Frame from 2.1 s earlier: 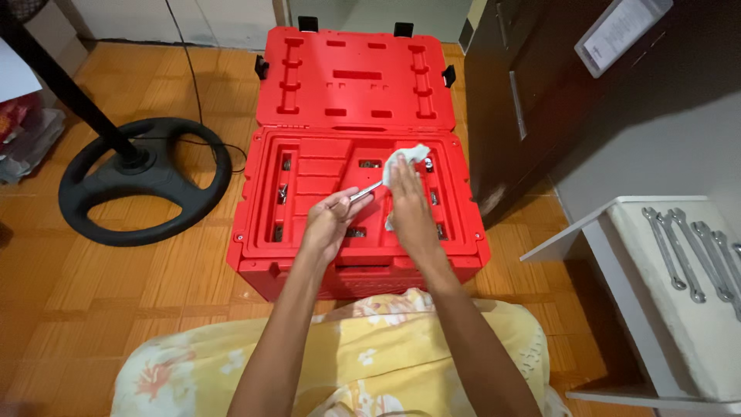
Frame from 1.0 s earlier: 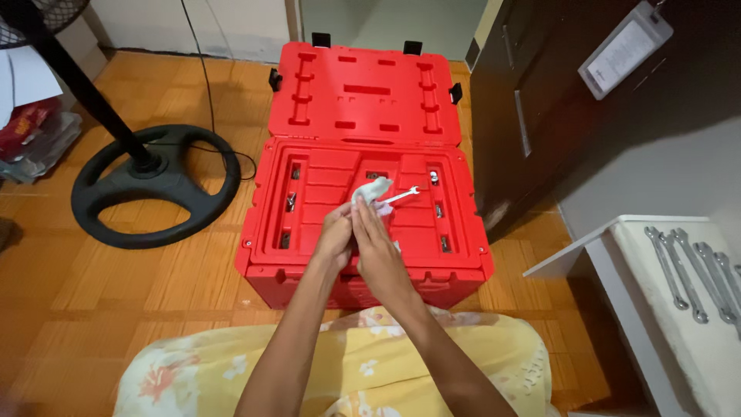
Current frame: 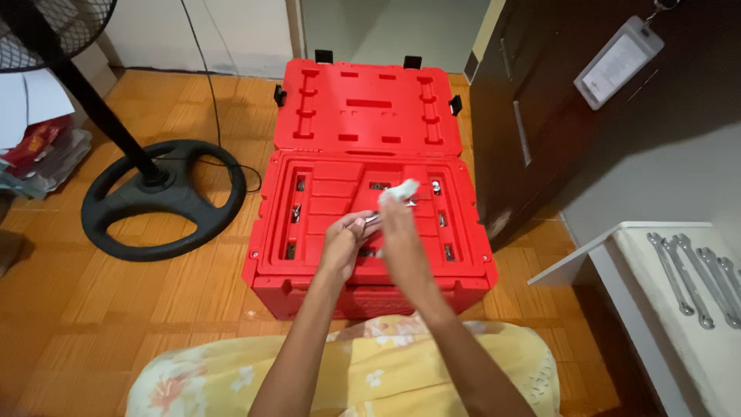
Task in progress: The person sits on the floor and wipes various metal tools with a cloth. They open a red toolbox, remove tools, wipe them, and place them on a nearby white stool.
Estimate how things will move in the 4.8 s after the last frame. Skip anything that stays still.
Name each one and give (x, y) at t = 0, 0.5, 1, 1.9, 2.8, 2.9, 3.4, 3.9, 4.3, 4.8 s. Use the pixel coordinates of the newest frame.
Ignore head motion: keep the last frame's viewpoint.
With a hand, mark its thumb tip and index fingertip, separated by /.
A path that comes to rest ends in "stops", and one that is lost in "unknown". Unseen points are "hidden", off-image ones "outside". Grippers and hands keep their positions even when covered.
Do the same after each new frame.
small silver combination wrench: (384, 214) (393, 214) (389, 204) (566, 225) (646, 265) (649, 261) (669, 270) (664, 272) (665, 271) (662, 264)
pale green and lilac cloth: (397, 197) (420, 235) (391, 253) (554, 272) (632, 298) (630, 293) (650, 302) (665, 320) (681, 350) (488, 276)
left hand: (360, 217)/(372, 213) (358, 213)/(372, 213) (378, 227)/(380, 213) (384, 238)/(386, 225) (548, 261)/(554, 255) (578, 266)/(584, 259) (641, 297)/(661, 269) (651, 297)/(652, 275) (654, 301)/(656, 274) (445, 272)/(448, 252)
right hand: (392, 242)/(385, 201) (431, 208)/(418, 211) (387, 211)/(381, 211) (575, 242)/(565, 238) (654, 269)/(650, 287) (653, 269)/(651, 285) (672, 273)/(673, 294) (677, 313)/(684, 318) (696, 358)/(704, 368) (506, 290)/(499, 277)

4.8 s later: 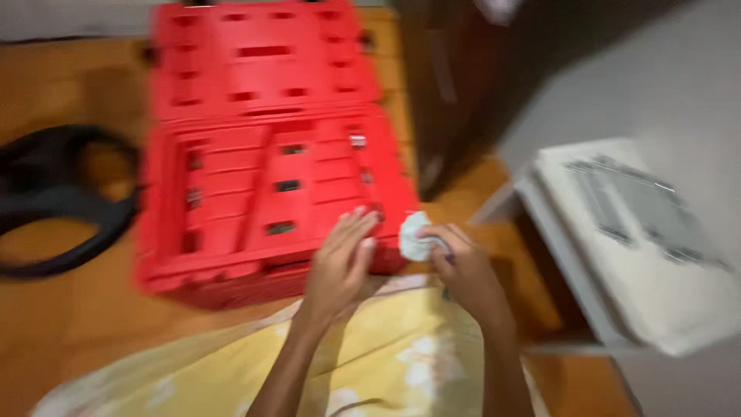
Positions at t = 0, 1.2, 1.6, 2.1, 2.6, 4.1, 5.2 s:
pale green and lilac cloth: (417, 236) (408, 225) (407, 208) (403, 207) (383, 230) (386, 247) (374, 313)
red toolbox: (278, 189) (268, 182) (263, 179) (263, 182) (262, 193) (249, 199) (249, 199)
red toolbox front panel: (284, 278) (295, 264) (294, 257) (296, 259) (296, 262) (283, 257) (307, 295)
left hand: (369, 242)/(372, 218) (263, 262)/(228, 230) (260, 252)/(221, 219) (257, 248)/(217, 213) (255, 255)/(230, 229) (248, 270)/(228, 245) (293, 335)/(283, 309)
right hand: (436, 249)/(429, 235) (364, 203)/(367, 209) (356, 185)/(360, 186) (335, 194)/(344, 188) (328, 240)/(334, 208) (337, 248)/(335, 223) (345, 336)/(347, 308)

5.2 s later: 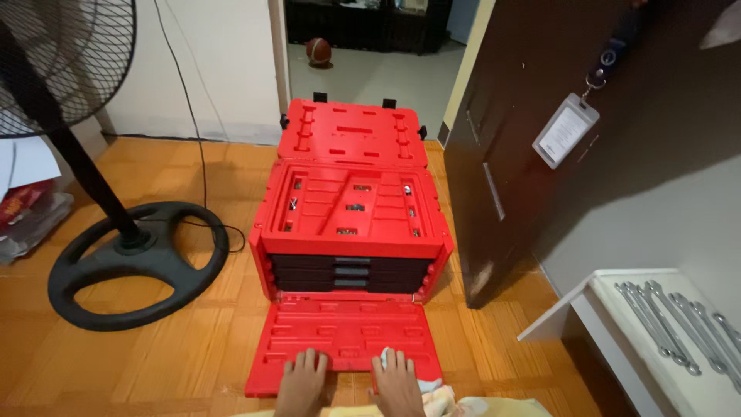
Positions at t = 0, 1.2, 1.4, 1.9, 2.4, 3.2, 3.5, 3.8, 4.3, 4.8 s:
pale green and lilac cloth: (405, 373) (379, 375) (379, 374) (380, 370) (367, 338) (349, 310) (347, 333) (346, 350) (347, 363) (353, 367)
black socket drawer: (351, 262) (351, 262) (351, 262) (351, 262) (351, 262) (352, 272) (352, 280) (352, 284) stops
left hand: (323, 385)/(321, 355) (329, 411)/(320, 379) outside/(321, 377) (337, 404)/(322, 375) (329, 391)/(319, 373) (326, 392)/(317, 376) (326, 393)/(317, 377) (325, 393)/(317, 377) (325, 388)/(316, 368) (325, 388)/(316, 370)
right hand: (375, 393)/(380, 363) (372, 399)/(372, 388) (368, 393)/(371, 379) (370, 390)/(373, 380) (360, 312)/(356, 314) (360, 272)/(357, 278) (362, 295)/(356, 300) (361, 310)/(355, 316) (363, 325)/(356, 334) (363, 326)/(355, 337)

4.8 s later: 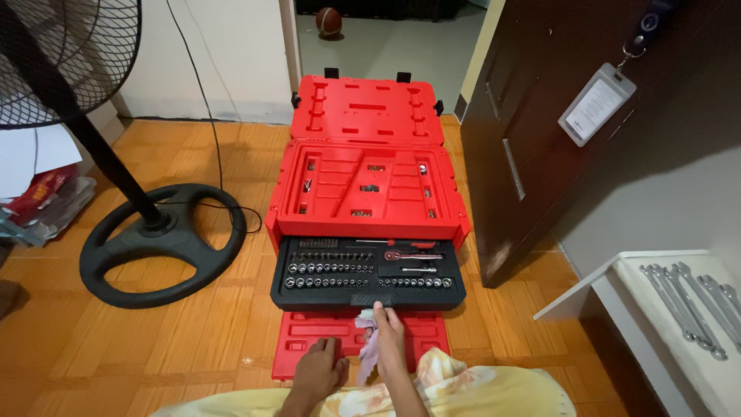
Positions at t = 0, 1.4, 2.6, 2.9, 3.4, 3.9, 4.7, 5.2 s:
pale green and lilac cloth: (368, 344) (473, 266) (416, 344) (403, 358) (406, 278) (374, 297) (399, 322) (392, 328)
chrome ratchet handle: (412, 256) (412, 256) (383, 289) (373, 295) (373, 307) (374, 309) (385, 311) (385, 308)
left hand: (342, 361)/(333, 344) (345, 359)/(338, 356) (387, 306)/(390, 299) (373, 298)/(381, 299) (366, 317)/(378, 303) (362, 314)/(375, 306) (366, 318)/(385, 313) (374, 314)/(374, 323)
right hand: (378, 305)/(371, 316) (425, 250)/(422, 246) (400, 307)/(392, 314) (392, 325)/(379, 316) (403, 284)/(408, 266) (384, 330)/(369, 295) (412, 304)/(411, 278) (403, 305)/(394, 286)

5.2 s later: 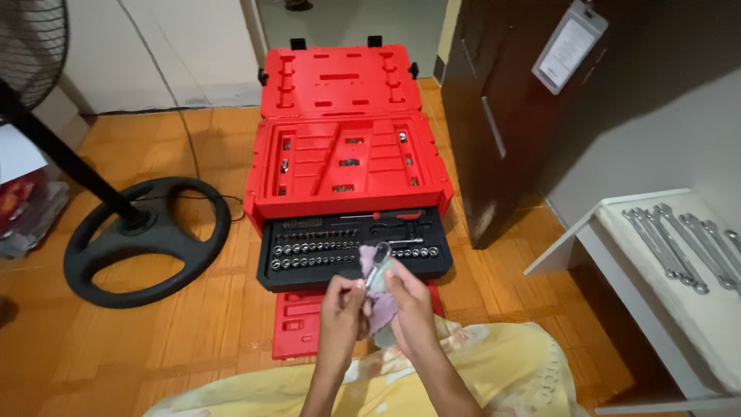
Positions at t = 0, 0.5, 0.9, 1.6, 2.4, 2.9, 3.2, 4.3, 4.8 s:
pale green and lilac cloth: (380, 297) (379, 263) (393, 270) (392, 276) (389, 287) (361, 248) (388, 263) (381, 281) hidden
chrome ratchet handle: (370, 278) (355, 231) (344, 219) (345, 225) (342, 228) (351, 237) (354, 250) (350, 227) (344, 224)
left hand: (361, 285)/(362, 293) (347, 243)/(356, 237) (339, 231)/(351, 224) (340, 237)/(350, 227) (340, 240)/(351, 231) (340, 250)/(354, 242) (340, 256)/(357, 251) (306, 231)/(326, 217) (296, 225)/(317, 213)
right hand: (389, 273)/(379, 255) (372, 220)/(372, 198) (361, 251)/(344, 212) (357, 263)/(341, 226) (356, 278)/(344, 240) (381, 261)/(365, 221) (385, 222)/(381, 200) (333, 259)/(328, 223) (372, 246)/(362, 209)

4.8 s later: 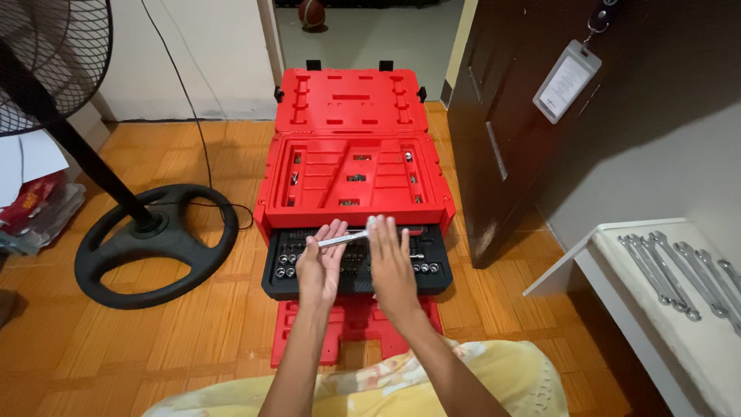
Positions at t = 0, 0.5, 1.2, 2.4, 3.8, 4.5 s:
pale green and lilac cloth: hidden hidden (381, 283) (382, 256) hidden (388, 278)
chrome ratchet handle: (352, 236) (348, 247) (359, 255) (358, 256) (356, 260) (367, 270)
left hand: (307, 235)/(327, 225) (303, 244)/(324, 236) (320, 251)/(336, 253) (317, 255)/(334, 255) (318, 258)/(335, 259) (330, 269)/(339, 272)
right hand: (379, 258)/(372, 222) (371, 270)/(357, 235) (390, 263)/(373, 240) (388, 244)/(385, 234) (377, 273)/(361, 249) (349, 295)/(334, 268)

